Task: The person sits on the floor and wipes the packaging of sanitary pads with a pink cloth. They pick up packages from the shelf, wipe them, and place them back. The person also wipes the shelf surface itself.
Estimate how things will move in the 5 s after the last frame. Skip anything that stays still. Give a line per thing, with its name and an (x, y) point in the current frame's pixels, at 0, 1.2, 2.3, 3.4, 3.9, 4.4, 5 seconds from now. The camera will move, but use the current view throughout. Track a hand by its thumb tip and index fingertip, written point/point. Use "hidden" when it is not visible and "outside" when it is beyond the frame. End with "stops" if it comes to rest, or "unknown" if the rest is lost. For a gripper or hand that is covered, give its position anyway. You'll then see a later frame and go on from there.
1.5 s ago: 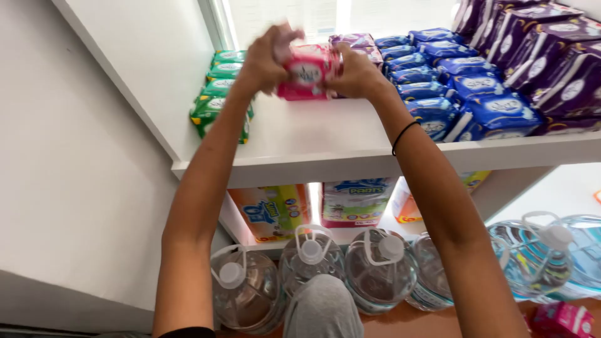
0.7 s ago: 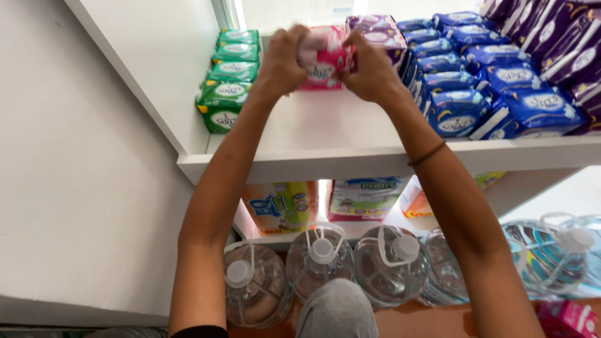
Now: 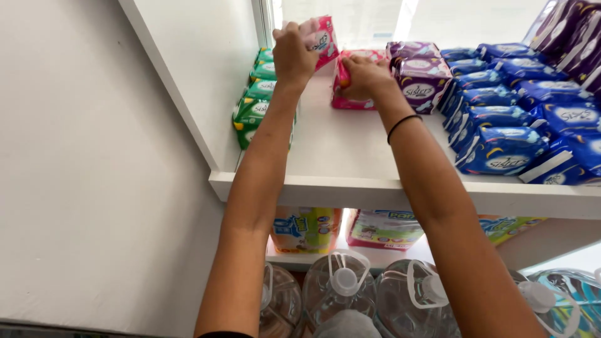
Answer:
pink cloth: (302, 34) (318, 76) (345, 99) outside outside outside outside
pink Sisters pad pack: (318, 43) (317, 58) (363, 112) hidden hidden hidden hidden
pink Sisters pad pack: (357, 86) (353, 84) (364, 76) hidden hidden hidden hidden
left hand: (314, 48)/(298, 33) (317, 81)/(311, 72) (337, 113)/(346, 101) outside outside outside outside
right hand: (336, 95)/(342, 57) (344, 99)/(345, 39) (366, 123)/(374, 96) outside outside outside outside

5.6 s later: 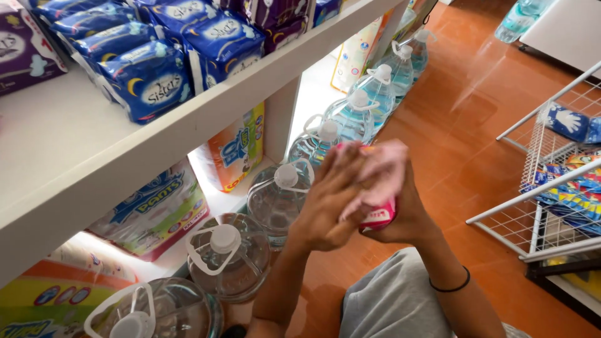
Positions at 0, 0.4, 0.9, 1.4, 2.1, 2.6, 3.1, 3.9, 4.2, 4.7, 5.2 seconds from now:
pink cloth: (377, 177) (313, 154) (368, 161) (303, 176) (312, 186) (277, 189) (336, 163) (330, 203) (343, 194) (327, 194) (411, 180)
pink Sisters pad pack: (376, 199) (381, 165) (385, 183) (371, 171) (359, 186) (363, 172) (355, 208) (357, 192) (363, 197) (383, 172) (404, 153)
left hand: (358, 195)/(380, 157) (288, 152)/(308, 129) (353, 166)/(365, 134) (297, 167)/(306, 152) (309, 172)/(325, 155) (289, 202)/(309, 207) (345, 187)/(338, 168) (306, 198)/(339, 171) (325, 191)/(337, 162) (317, 189)/(326, 176) (397, 195)/(399, 162)
right hand: (356, 229)/(375, 157) (387, 214)/(396, 168) (396, 165)/(381, 149) (412, 163)/(394, 149) (398, 176)/(378, 157) (379, 171)/(375, 154) (389, 199)/(373, 163) (375, 196)/(350, 189) (356, 221)/(356, 170) (390, 195)/(388, 168) (418, 197)/(399, 158)

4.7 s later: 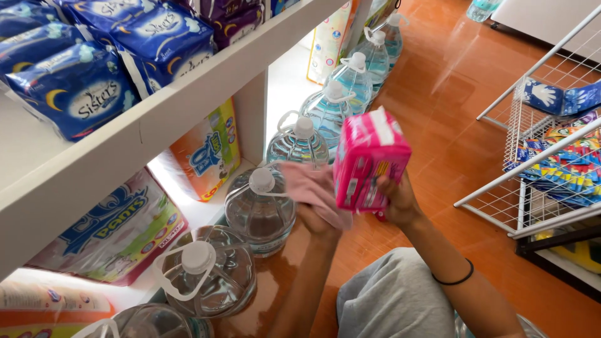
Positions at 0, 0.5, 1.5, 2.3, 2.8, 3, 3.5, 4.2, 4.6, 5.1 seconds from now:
pink cloth: (315, 190) (397, 169) (368, 157) (342, 170) (330, 172) (334, 157) (339, 175) (343, 169) (352, 185) (359, 177)
pink Sisters pad pack: (370, 161) (389, 140) (400, 149) (384, 159) (375, 158) (378, 163) (382, 159) (390, 169) (385, 161) (402, 144)
left hand: (303, 185)/(312, 171) (383, 187)/(382, 151) (354, 172)/(365, 153) (338, 181)/(343, 157) (334, 181)/(331, 151) (346, 176)/(343, 150) (337, 173)/(347, 180) (354, 191)/(358, 171) (356, 192)/(355, 171) (363, 193)/(365, 168)
right hand: (378, 185)/(375, 157) (406, 185)/(384, 146) (430, 156)/(403, 131) (407, 172)/(384, 145) (379, 167)/(389, 129) (380, 191)/(383, 132) (391, 188)/(408, 122) (426, 173)/(411, 126) (409, 153)/(379, 153) (428, 143)/(403, 128)

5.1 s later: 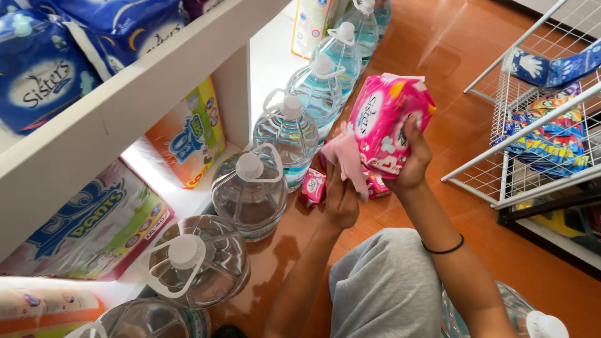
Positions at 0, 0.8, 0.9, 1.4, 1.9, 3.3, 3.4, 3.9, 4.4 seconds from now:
pink cloth: (346, 158) (327, 151) (326, 156) (329, 171) (289, 153) hidden hidden outside outside
pink Sisters pad pack: (390, 122) (374, 132) (385, 126) (360, 185) (324, 177) outside outside outside outside
left hand: (350, 174)/(352, 148) (329, 172)/(340, 174) (327, 169)/(332, 151) (318, 185)/(331, 162) (303, 182)/(292, 140) unknown
right hand: (417, 120)/(391, 105) (385, 143)/(383, 114) (402, 143)/(397, 113) (328, 202)/(341, 156) (326, 194)/(337, 144) (30, 139)/outside outside outside outside

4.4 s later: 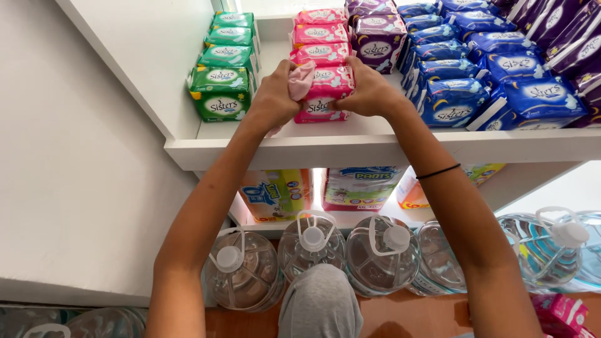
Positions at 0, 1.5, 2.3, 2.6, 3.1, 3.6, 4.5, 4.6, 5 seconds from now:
pink cloth: (300, 81) (515, 337) outside outside outside outside outside outside outside
pink Sisters pad pack: (322, 95) hidden hidden (403, 94) stops
pink Sisters pad pack: hidden (522, 337) outside outside outside outside outside outside (594, 263)
left hand: (304, 107)/(295, 73) outside/(530, 337) outside (595, 135)/outside outside outside outside outside outside
right hand: (332, 112)/(345, 60) outside outside outside outside outside outside outside (599, 262)/outside

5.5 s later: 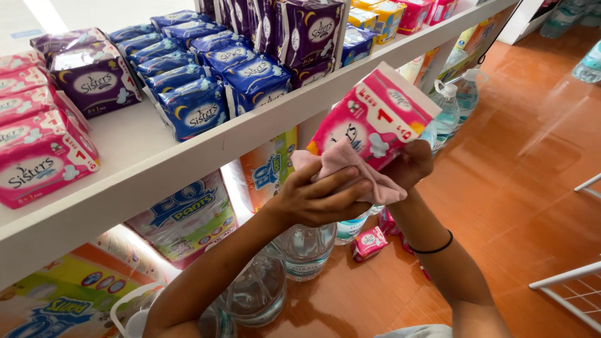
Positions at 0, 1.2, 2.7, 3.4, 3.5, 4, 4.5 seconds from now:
pink cloth: (352, 171) (349, 133) (337, 132) (319, 140) (336, 145) (329, 131) (337, 162)
pink Sisters pad pack: (374, 122) (374, 94) (320, 109) (343, 129) (341, 129) (348, 156) (332, 144)
left hand: (350, 204)/(373, 200) (354, 177)/(363, 139) (313, 152)/(322, 138) (315, 144)/(323, 128) (341, 160)/(350, 135) (318, 153)/(327, 116) (329, 191)/(338, 152)
right hand: (389, 169)/(369, 135) (415, 116)/(381, 98) (316, 138)/(346, 102) (362, 135)/(355, 99) (367, 128)/(353, 98) (348, 145)/(336, 119) (333, 170)/(348, 125)

